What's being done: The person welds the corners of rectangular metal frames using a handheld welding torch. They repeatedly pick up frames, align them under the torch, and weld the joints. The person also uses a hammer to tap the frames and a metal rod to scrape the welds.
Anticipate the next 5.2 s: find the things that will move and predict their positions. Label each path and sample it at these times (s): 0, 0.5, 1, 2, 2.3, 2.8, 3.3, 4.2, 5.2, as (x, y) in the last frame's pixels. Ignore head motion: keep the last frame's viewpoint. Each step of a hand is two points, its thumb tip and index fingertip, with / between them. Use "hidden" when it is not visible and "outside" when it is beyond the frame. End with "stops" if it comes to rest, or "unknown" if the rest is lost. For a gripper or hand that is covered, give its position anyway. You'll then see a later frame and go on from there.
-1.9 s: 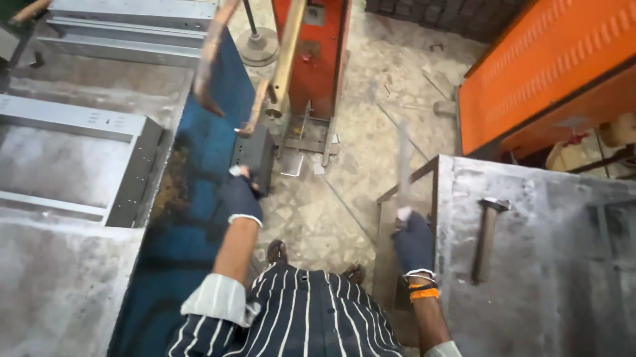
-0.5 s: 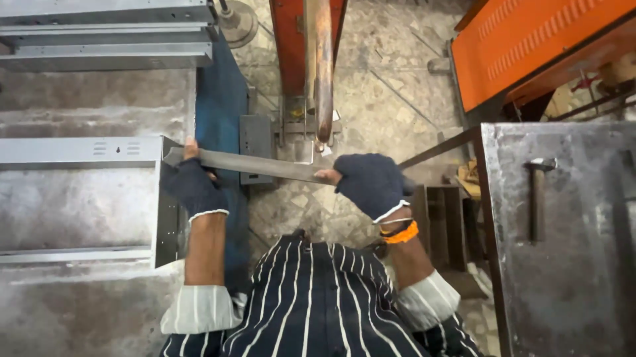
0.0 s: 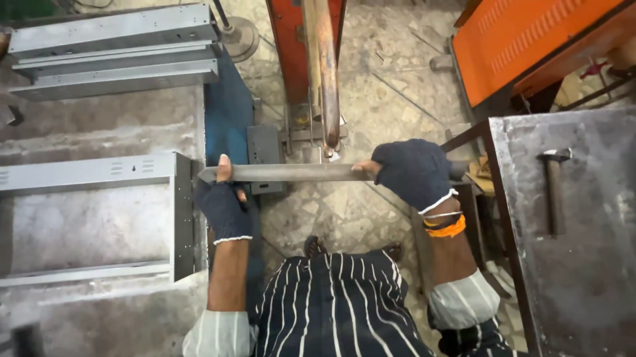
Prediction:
flat metal file with dark handle: (333, 172) (327, 161) (314, 158) (340, 146) (462, 172) (559, 213) (550, 190) (528, 201) (528, 201)
grey rectangular sheet-metal frame: (89, 220) (89, 220) (89, 220) (89, 220) (89, 220) (89, 220) (89, 220) (76, 217) (310, 233)
small grey metal strip: (207, 176) (210, 152) (192, 145) (256, 172) (275, 181) (448, 211) (424, 208) hidden hidden
left hand: (222, 158)/(226, 176) (233, 135)/(232, 151) (213, 129)/(212, 144) (200, 117)/(202, 142) (293, 170)/(293, 187) (458, 215)/(455, 219) (429, 207)/(431, 214) (193, 205)/(185, 204) (440, 230)/(431, 226)
right hand: (363, 165)/(384, 165) (368, 152)/(392, 157) (352, 148)/(370, 151) (369, 112)/(379, 116) (496, 165)/(495, 165) (532, 237)/(544, 244) (540, 215)/(543, 217) (301, 247)/(297, 230) (419, 206)/(399, 199)

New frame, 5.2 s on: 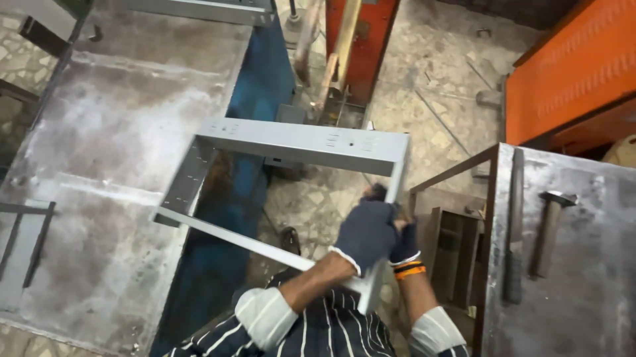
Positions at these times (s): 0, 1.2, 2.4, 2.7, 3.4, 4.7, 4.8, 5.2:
grey rectangular sheet-metal frame: (288, 198) (340, 209) (290, 177) (284, 177) (275, 181) (267, 170) (263, 168) (260, 168)
left hand: (401, 222)/(396, 218) (360, 220)/(357, 230) (300, 128)/(296, 125) (304, 128)/(307, 114) (326, 130)/(321, 111) (330, 129)/(326, 110) (330, 130)/(328, 112) (330, 128)/(318, 93)
right hand: (402, 210)/(386, 200) (365, 161)/(354, 157) (340, 194)/(362, 129) stops

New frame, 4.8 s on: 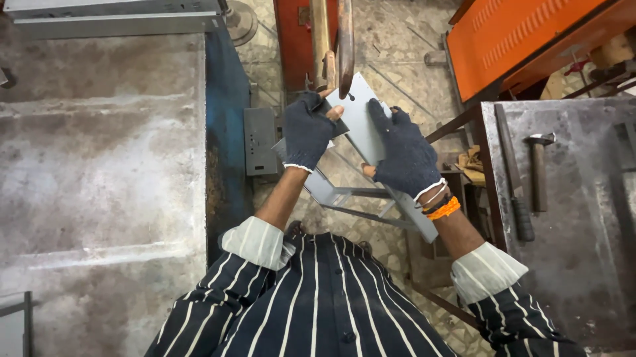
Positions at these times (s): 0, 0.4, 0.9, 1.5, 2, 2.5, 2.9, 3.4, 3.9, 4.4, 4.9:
grey rectangular sheet-metal frame: (370, 159) (368, 161) (379, 160) (388, 157) (388, 155) (388, 157) (389, 156) (392, 156) (394, 153) (393, 150) (390, 148)
left hand: (342, 111)/(332, 93) (339, 109)/(316, 75) (327, 105)/(321, 87) (315, 105)/(310, 91) (318, 105)/(312, 93) (321, 103)/(316, 94) (329, 114)/(320, 92) (346, 130)/(321, 97) (343, 120)/(324, 97) (351, 129)/(324, 101) (345, 121)/(319, 94)
right hand: (366, 171)/(375, 101) (366, 171)/(376, 100) (372, 169)/(377, 101) (367, 165)/(373, 107) (368, 167)/(374, 106) (370, 167)/(374, 105) (372, 168)/(376, 103) (369, 166)/(377, 106) (372, 163)/(379, 104) (373, 164)/(379, 105) (367, 155)/(376, 98)

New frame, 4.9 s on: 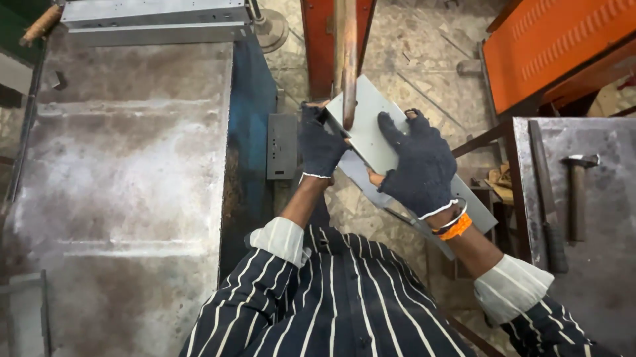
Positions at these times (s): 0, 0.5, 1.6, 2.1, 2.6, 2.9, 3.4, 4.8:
grey rectangular sheet-metal frame: (397, 167) (399, 167) (432, 155) (425, 162) (417, 162) (418, 155) (424, 158) (376, 203)
left hand: (356, 136)/(330, 108) (354, 132)/(331, 108) (373, 149)/(337, 120) (373, 152)/(338, 121) (369, 145)/(339, 111) (373, 147)/(343, 114) (373, 153)/(341, 121) (359, 162)/(352, 119)
right hand: (372, 173)/(383, 117) (367, 173)/(383, 121) (405, 173)/(397, 117) (403, 174)/(399, 123) (395, 176)/(397, 121) (401, 168)/(400, 114) (404, 176)/(400, 124) (363, 183)/(406, 130)

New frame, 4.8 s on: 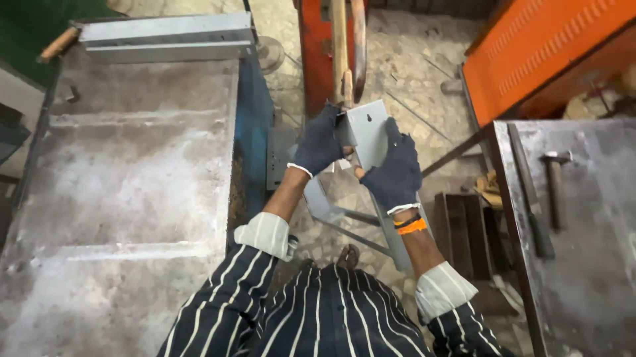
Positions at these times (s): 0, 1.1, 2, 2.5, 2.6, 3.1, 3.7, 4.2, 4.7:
grey rectangular sheet-metal frame: (370, 188) (340, 223) (334, 189) (340, 203) (345, 204) (319, 200) (310, 229) (317, 203) (307, 162)
small grey metal strip: hidden hidden hidden hidden hidden hidden (312, 168) (315, 145) (317, 99)
left hand: (353, 152)/(345, 113) (280, 157)/(280, 169) (347, 169)/(340, 164) (353, 174)/(349, 159) (328, 163)/(333, 147) (185, 140)/(196, 142) (296, 161)/(298, 173) (295, 139)/(301, 157) (300, 86)/(305, 108)
right hand: (357, 170)/(393, 119) (400, 255)/(463, 180) (366, 199)/(366, 168) (347, 198)/(355, 186) (348, 199)/(358, 183) (382, 198)/(394, 188) (371, 209)/(370, 195) (373, 166)/(374, 146) (342, 151)/(374, 109)

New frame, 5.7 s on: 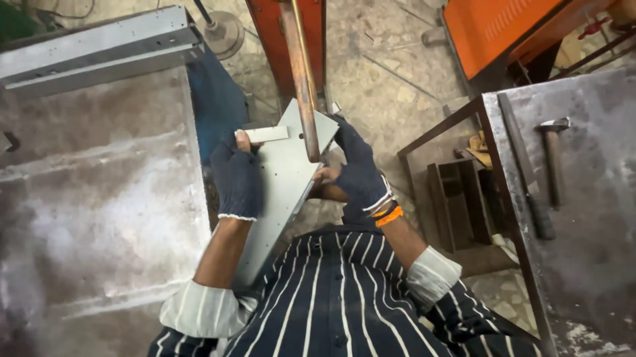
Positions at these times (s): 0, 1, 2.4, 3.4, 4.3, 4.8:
grey rectangular sheet-metal frame: (278, 193) (278, 197) (284, 206) (277, 207) (275, 206) (283, 200)
small grey metal strip: (265, 134) (369, 148) (338, 142) (334, 145) hidden hidden
left hand: (241, 129)/(256, 143) (278, 161)/(259, 128) (295, 152)/(284, 140) (291, 160)/(279, 147) (288, 163)/(281, 138) (293, 152)/(286, 142)
right hand: (313, 176)/(333, 118) (379, 165)/(377, 162) (338, 127)/(330, 114) (338, 137)/(337, 128) (316, 170)/(334, 133) (326, 162)/(342, 124)

